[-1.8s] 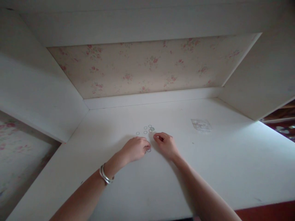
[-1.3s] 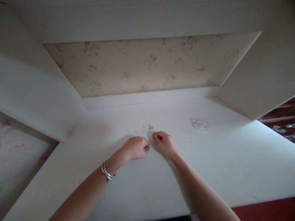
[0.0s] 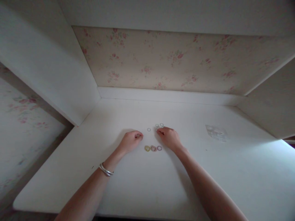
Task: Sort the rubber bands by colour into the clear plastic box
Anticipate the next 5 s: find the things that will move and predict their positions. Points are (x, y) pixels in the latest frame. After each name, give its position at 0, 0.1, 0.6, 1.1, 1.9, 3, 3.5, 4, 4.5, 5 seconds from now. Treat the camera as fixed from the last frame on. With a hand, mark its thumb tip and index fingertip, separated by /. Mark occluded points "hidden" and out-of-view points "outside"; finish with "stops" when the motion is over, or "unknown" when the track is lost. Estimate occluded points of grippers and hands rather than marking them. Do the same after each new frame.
blue rubber band: (157, 130) (157, 130) (158, 136) (159, 148) hidden hidden hidden hidden hidden hidden
blue rubber band: (149, 130) (149, 130) (149, 130) (149, 130) (149, 130) (149, 128) (161, 147) (161, 148) hidden hidden
left hand: (142, 136)/(143, 136) (141, 137)/(144, 137) (142, 137)/(144, 137) (142, 137)/(144, 137) (143, 137)/(145, 137) (151, 131)/(151, 132) (160, 146)/(162, 149) (162, 149)/(161, 151) (150, 137)/(149, 137) (144, 136)/(143, 137)
right hand: (159, 131)/(157, 134) (158, 131)/(158, 134) (161, 137)/(159, 138) (164, 150)/(160, 150) (169, 145)/(166, 145) (171, 142)/(168, 142) (171, 142)/(168, 143) (171, 142)/(167, 143) (171, 141)/(168, 142) (168, 123)/(166, 125)

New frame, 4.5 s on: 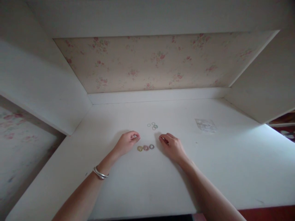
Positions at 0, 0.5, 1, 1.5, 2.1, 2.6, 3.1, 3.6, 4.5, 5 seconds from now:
blue rubber band: (153, 123) (153, 123) (155, 124) (159, 125) (151, 146) hidden hidden hidden hidden hidden
blue rubber band: hidden hidden hidden hidden (155, 129) (155, 129) (155, 128) (156, 128) (153, 131) (148, 148)
right hand: (162, 138)/(159, 140) (158, 121)/(157, 123) (157, 124)/(157, 125) (160, 123)/(160, 125) (156, 145)/(154, 146) (161, 131)/(161, 132) (159, 128)/(158, 130) (158, 129)/(158, 129) (156, 131)/(156, 133) (152, 149)/(152, 150)

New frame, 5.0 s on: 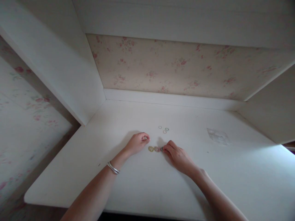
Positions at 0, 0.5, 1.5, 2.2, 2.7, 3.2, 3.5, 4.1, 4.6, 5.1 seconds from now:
blue rubber band: (165, 132) (165, 132) (164, 142) hidden hidden hidden hidden hidden hidden hidden
green rubber band: (167, 130) (167, 130) (167, 130) (167, 130) (167, 129) (168, 142) (168, 148) stops
green rubber band: (160, 127) (160, 127) (160, 127) (160, 127) (160, 127) (160, 127) (160, 127) (160, 127) (161, 128) (170, 147)
left hand: (150, 139)/(149, 140) (150, 139)/(150, 140) (150, 139)/(150, 140) (150, 139)/(150, 140) (150, 140)/(150, 140) (150, 139)/(150, 140) (150, 139)/(150, 140) (159, 132)/(160, 132) (163, 130)/(162, 131) (171, 148)/(171, 150)
right hand: (166, 151)/(164, 152) (169, 146)/(166, 148) (166, 141)/(164, 144) (169, 136)/(167, 136) (169, 131)/(168, 132) (171, 142)/(168, 143) (171, 150)/(168, 151) (182, 143)/(178, 142) stops

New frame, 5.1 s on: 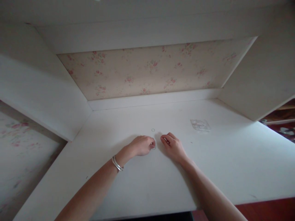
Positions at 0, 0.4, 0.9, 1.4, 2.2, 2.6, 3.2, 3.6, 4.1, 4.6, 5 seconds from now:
green rubber band: (153, 130) (153, 130) (153, 130) (154, 130) (153, 147) (154, 148) hidden hidden hidden hidden hidden
left hand: (153, 146)/(154, 148) (154, 146)/(154, 149) (134, 140)/(134, 141) (132, 141)/(133, 141) stops
right hand: (163, 138)/(160, 140) (163, 138)/(160, 140) (158, 136)/(155, 134) (155, 131)/(154, 134) (154, 148)/(153, 150) (159, 147)/(156, 145) (156, 148)/(154, 147) (157, 145)/(155, 146) (156, 146)/(155, 146) (157, 144)/(156, 145) (188, 126)/(193, 121)

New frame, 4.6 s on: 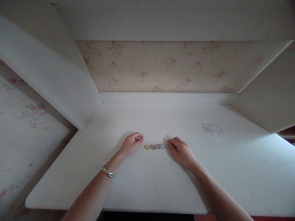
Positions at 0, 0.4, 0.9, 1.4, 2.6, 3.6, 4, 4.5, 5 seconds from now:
clear plastic compartment box: (213, 131) (213, 131) (208, 130) (157, 134) (148, 138) (145, 139) (145, 131) (148, 132) (150, 132)
clear plastic box lid: (213, 129) (213, 129) (208, 129) (157, 132) (153, 138) (166, 128) (182, 129) (179, 132) (180, 133)
left hand: (143, 138)/(144, 139) (143, 138)/(144, 139) (143, 138)/(144, 139) (150, 145)/(142, 126) (151, 147)/(147, 130) (152, 146)/(145, 128) (147, 138)/(141, 123) (149, 139)/(145, 126) (147, 140)/(146, 126)
right hand: (169, 143)/(166, 144) (201, 129)/(207, 124) (205, 129)/(214, 125) (155, 135)/(159, 128) (153, 144)/(156, 133) (170, 133)/(170, 130) (188, 127)/(186, 128) (184, 129)/(183, 129) (188, 133)/(186, 134)

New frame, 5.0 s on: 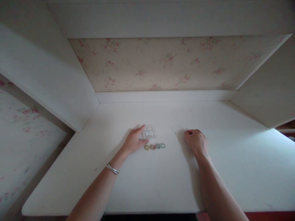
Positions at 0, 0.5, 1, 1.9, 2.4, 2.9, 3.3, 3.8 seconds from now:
left hand: (147, 140)/(145, 126) (147, 141)/(144, 126) (147, 142)/(145, 127) (146, 140)/(147, 131) (145, 139)/(150, 136) (144, 139)/(150, 135) (144, 139)/(150, 136) (142, 137)/(147, 135)
right hand: (188, 132)/(186, 133) (192, 133)/(191, 134) (177, 131)/(176, 129) (164, 137)/(159, 133) (164, 137)/(159, 132) (165, 137)/(159, 133) (163, 138)/(159, 133) (150, 151)/(148, 150)

